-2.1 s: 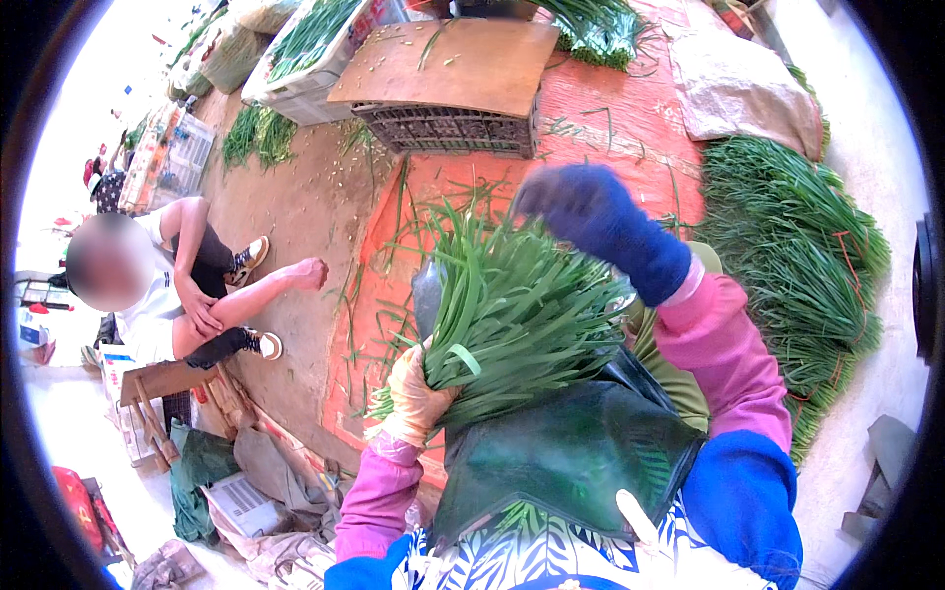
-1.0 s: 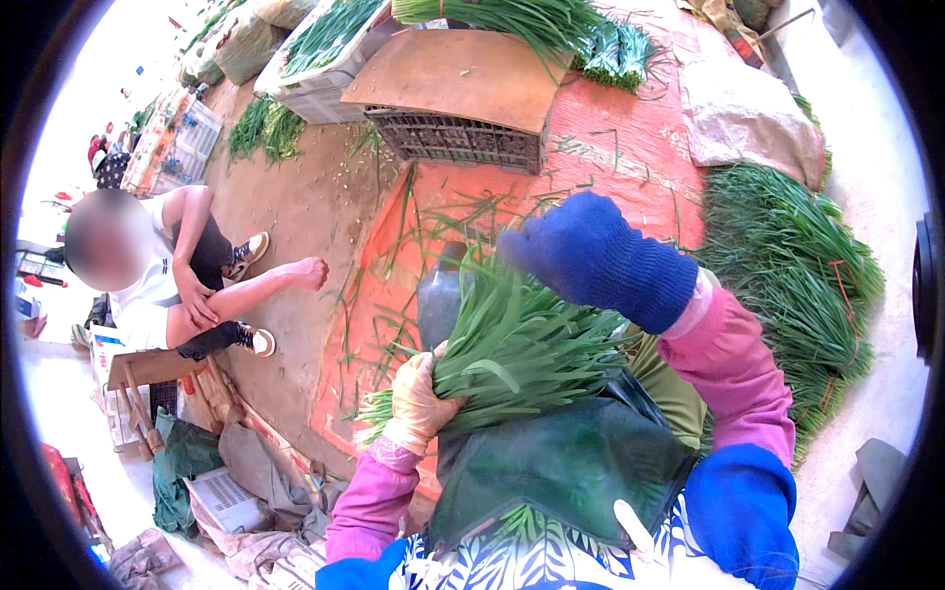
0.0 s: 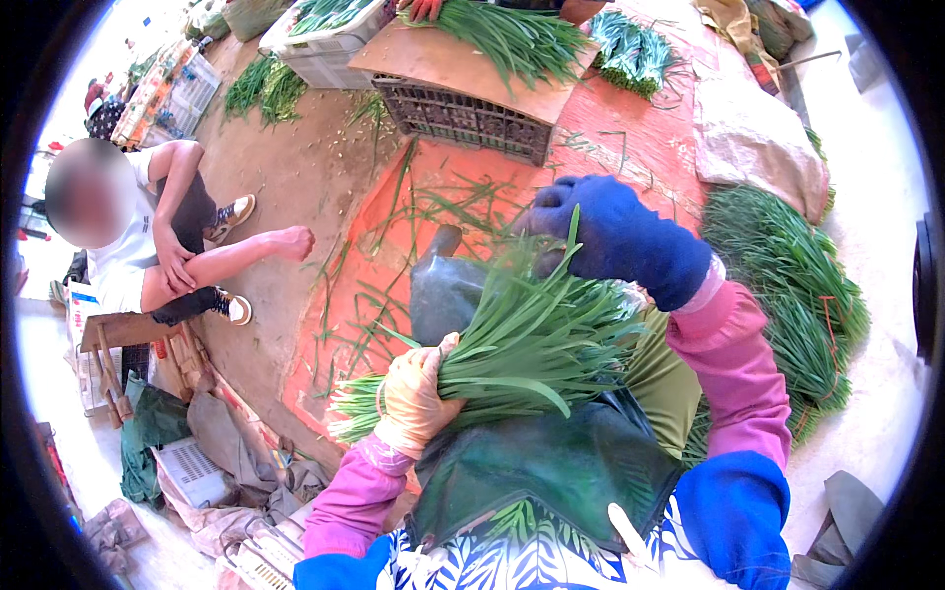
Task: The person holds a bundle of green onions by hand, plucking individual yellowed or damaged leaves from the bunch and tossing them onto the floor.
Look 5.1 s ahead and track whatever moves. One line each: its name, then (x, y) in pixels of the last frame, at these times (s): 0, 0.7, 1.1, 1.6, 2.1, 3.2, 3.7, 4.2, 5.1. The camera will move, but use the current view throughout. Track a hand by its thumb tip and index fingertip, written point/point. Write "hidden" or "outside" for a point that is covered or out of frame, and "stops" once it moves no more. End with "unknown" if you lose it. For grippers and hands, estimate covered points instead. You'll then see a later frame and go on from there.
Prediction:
tied bundle of green onions: (509, 351) (483, 330) (482, 308) (497, 306) (495, 305) (438, 279) (474, 294) (478, 282) (477, 281)
left hand: (458, 393)/(453, 334) (434, 366)/(436, 337) (418, 332)/(382, 283) (477, 390)/(419, 298) (472, 392)/(415, 300) (391, 405)/(405, 340) (453, 374)/(404, 278) (449, 298)/(450, 284) (442, 297)/(447, 286)
right hand: (540, 263)/(538, 236) (700, 206)/(682, 200) (684, 274)/(674, 264) (624, 322)/(625, 305) (584, 302)/(583, 294) (654, 307)/(644, 292) (648, 311)/(640, 298) (539, 378)/(528, 345) (523, 356)/(516, 329)

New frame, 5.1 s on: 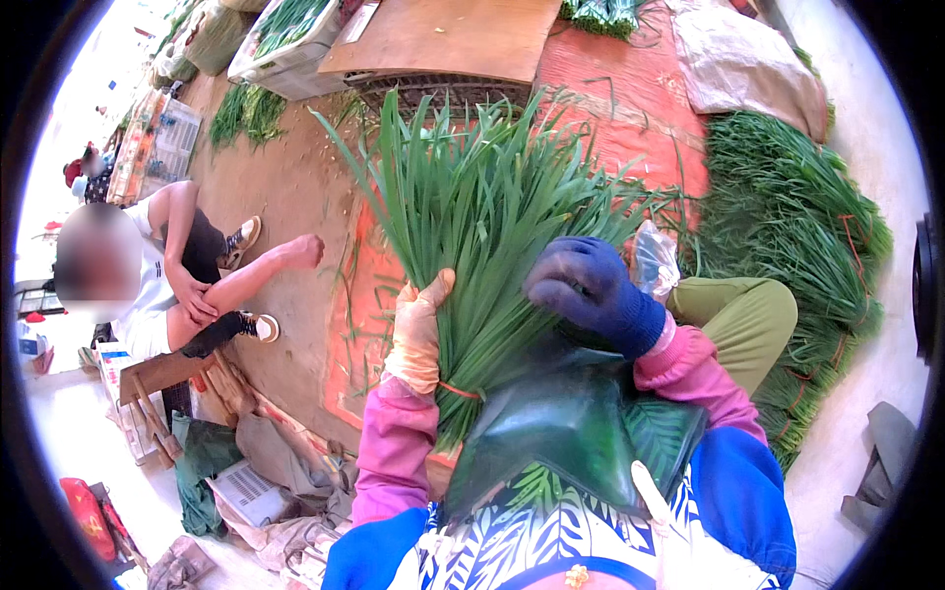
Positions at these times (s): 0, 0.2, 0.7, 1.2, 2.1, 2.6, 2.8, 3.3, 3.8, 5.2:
tied bundle of green onions: (481, 251) (478, 229) (508, 256) (536, 251) (546, 251) (541, 252) (545, 253) (538, 271) (539, 275) (550, 294)
left hand: (449, 273)/(453, 261) (449, 272)/(455, 259) (462, 276)/(466, 259) (502, 275)/(502, 258) (504, 268)/(503, 245) (507, 272)/(507, 247) (505, 272)/(508, 246) (483, 292)/(485, 262) (492, 298)/(495, 274) (495, 350)/(490, 321)
right hand: (534, 318)/(523, 291) (500, 360)/(481, 349) (589, 259)/(599, 218) (625, 250)/(624, 255) (661, 282)/(672, 262) (578, 251)/(588, 223) (607, 260)/(601, 253) (704, 206)/(704, 187) (686, 185)/(679, 185) (657, 183)/(645, 171)

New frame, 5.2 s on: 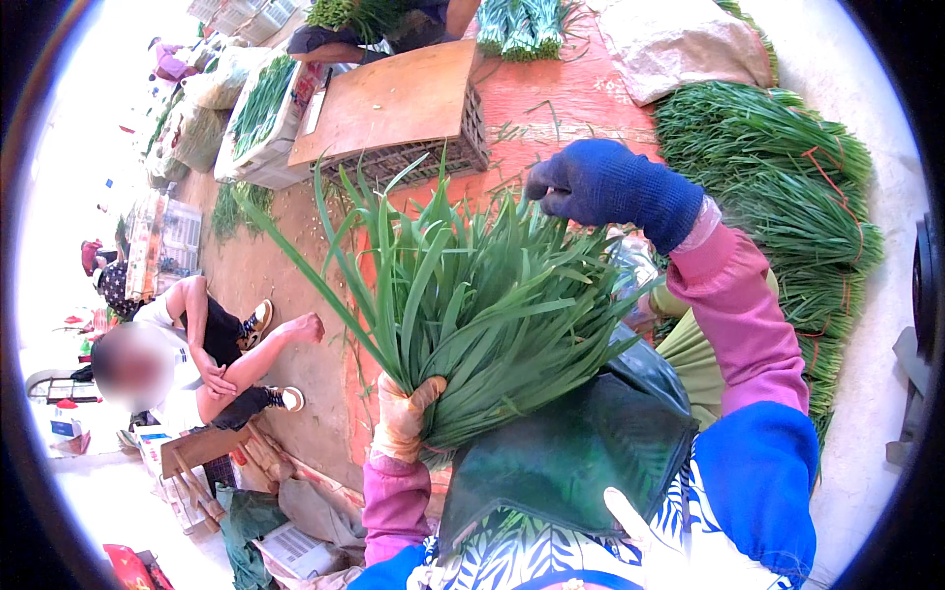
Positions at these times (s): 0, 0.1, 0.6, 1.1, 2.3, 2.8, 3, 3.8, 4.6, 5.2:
tied bundle of green onions: (484, 324) (485, 324) (489, 334) (491, 334) (479, 323) (480, 324) (487, 318) (480, 310) (472, 314) (463, 317)
left hand: (442, 380)/(437, 357) (439, 381)/(434, 359) (448, 389)/(438, 359) (450, 391)/(436, 360) (438, 367)/(432, 334) (446, 360)/(442, 339) (447, 352)/(444, 333) (440, 341)/(442, 324) (425, 346)/(426, 322) (419, 334)/(422, 313)
right hand: (543, 202)/(535, 193) (546, 197)/(536, 185) (548, 221)/(499, 207) (522, 230)/(500, 219) (543, 267)/(535, 249) (531, 271)/(519, 255) (591, 173)/(575, 181) (596, 238)/(593, 222) (621, 204)/(617, 199) (621, 297)/(615, 291)

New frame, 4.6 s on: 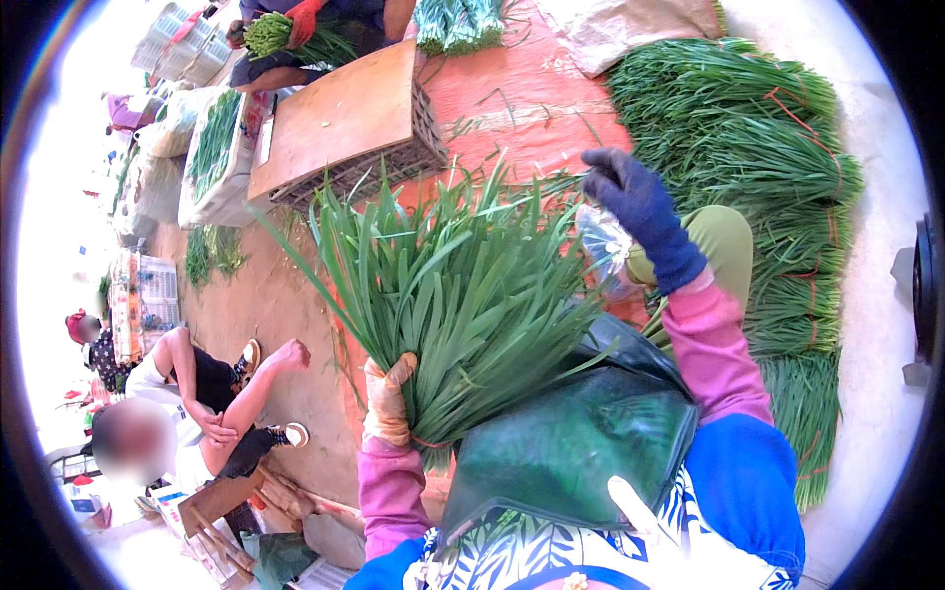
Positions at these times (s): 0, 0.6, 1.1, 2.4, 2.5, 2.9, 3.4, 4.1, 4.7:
tied bundle of green onions: (455, 317) (444, 327) (440, 333) (463, 322) (468, 324) (461, 341) (453, 350) (439, 348) (445, 363)
left hand: (412, 360)/(409, 335) (404, 348)/(403, 325) (411, 362)/(410, 345) (465, 383)/(469, 361) (456, 372)/(458, 349) (468, 380)/(450, 336) (473, 383)/(448, 339) (473, 383)/(449, 348) (439, 444)/(395, 405)
right hand: (589, 175)/(584, 171) (607, 271)/(600, 265) (494, 276)/(502, 241) (528, 396)/(501, 390) (530, 398)/(503, 390) (513, 308)/(511, 293) (504, 359)/(501, 353) (481, 368)/(463, 354) (492, 369)/(470, 357)

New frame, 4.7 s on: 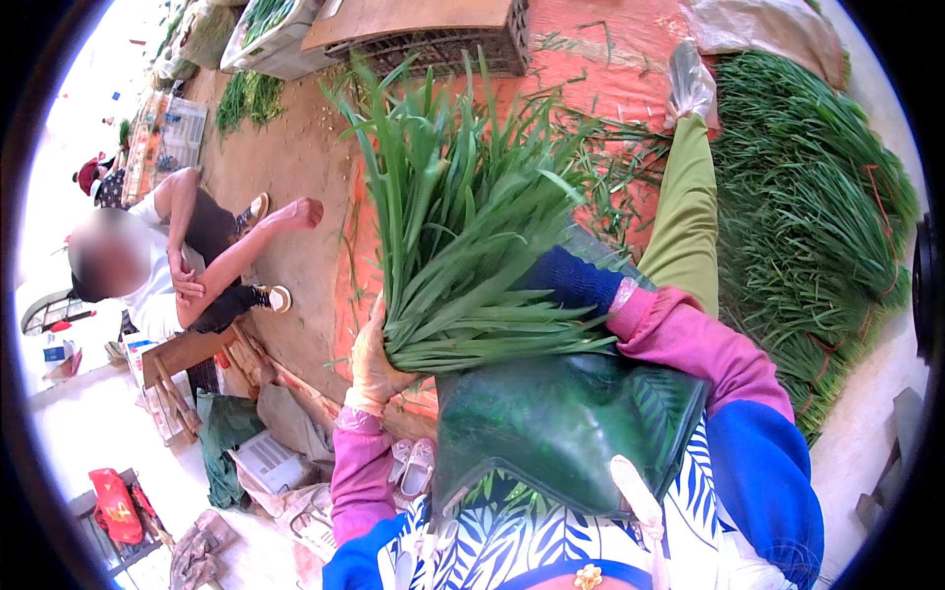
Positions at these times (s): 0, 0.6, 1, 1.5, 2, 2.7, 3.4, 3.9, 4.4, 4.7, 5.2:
tied bundle of green onions: (465, 265) (483, 272) (485, 272) (501, 272) (523, 266) (509, 268) (512, 266) (474, 256) (493, 252) (495, 257) (491, 273)
left hand: (425, 351)/(392, 294) (406, 334)/(412, 314) (404, 325)/(427, 313) (425, 371)/(414, 312) (409, 312)/(386, 283) (467, 316)/(454, 286) (468, 307)/(470, 281) (475, 312)/(477, 286) (472, 280)/(411, 202) (446, 257)/(448, 234) (448, 265)/(443, 243)
right hand: (514, 291)/(493, 269) (506, 315)/(483, 307) (495, 319)/(482, 309) (609, 156)/(620, 137) (638, 198)/(638, 179) (575, 267)/(581, 272) (634, 203)/(622, 213) (499, 280)/(514, 264) (507, 322)/(478, 304) (539, 350)/(506, 338) (592, 260)/(581, 241)

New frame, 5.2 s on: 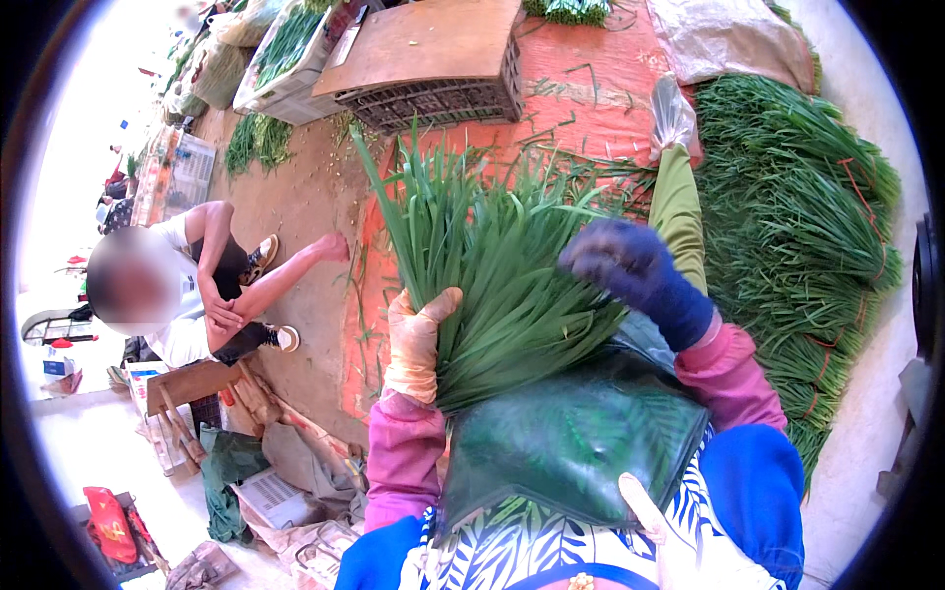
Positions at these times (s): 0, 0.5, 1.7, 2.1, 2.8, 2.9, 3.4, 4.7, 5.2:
tied bundle of green onions: (495, 295) (501, 307) (510, 287) (510, 292) (515, 289) (519, 288) (529, 288) (495, 301) (416, 251)
left hand: (456, 294)/(450, 276) (474, 313)/(469, 296) (482, 319)/(477, 302) (481, 328)/(476, 311) (490, 325)/(484, 309) (491, 325)/(485, 309) (499, 329)/(488, 310) (454, 399)/(410, 327) (383, 349)/(426, 330)
right hand: (582, 275)/(571, 260) (487, 213)/(475, 173) (521, 120)/(511, 137) (499, 190)/(491, 162) (517, 74)/(505, 68) (487, 97)/(462, 88) (493, 82)/(490, 88) (632, 223)/(631, 196) (640, 264)/(634, 259)

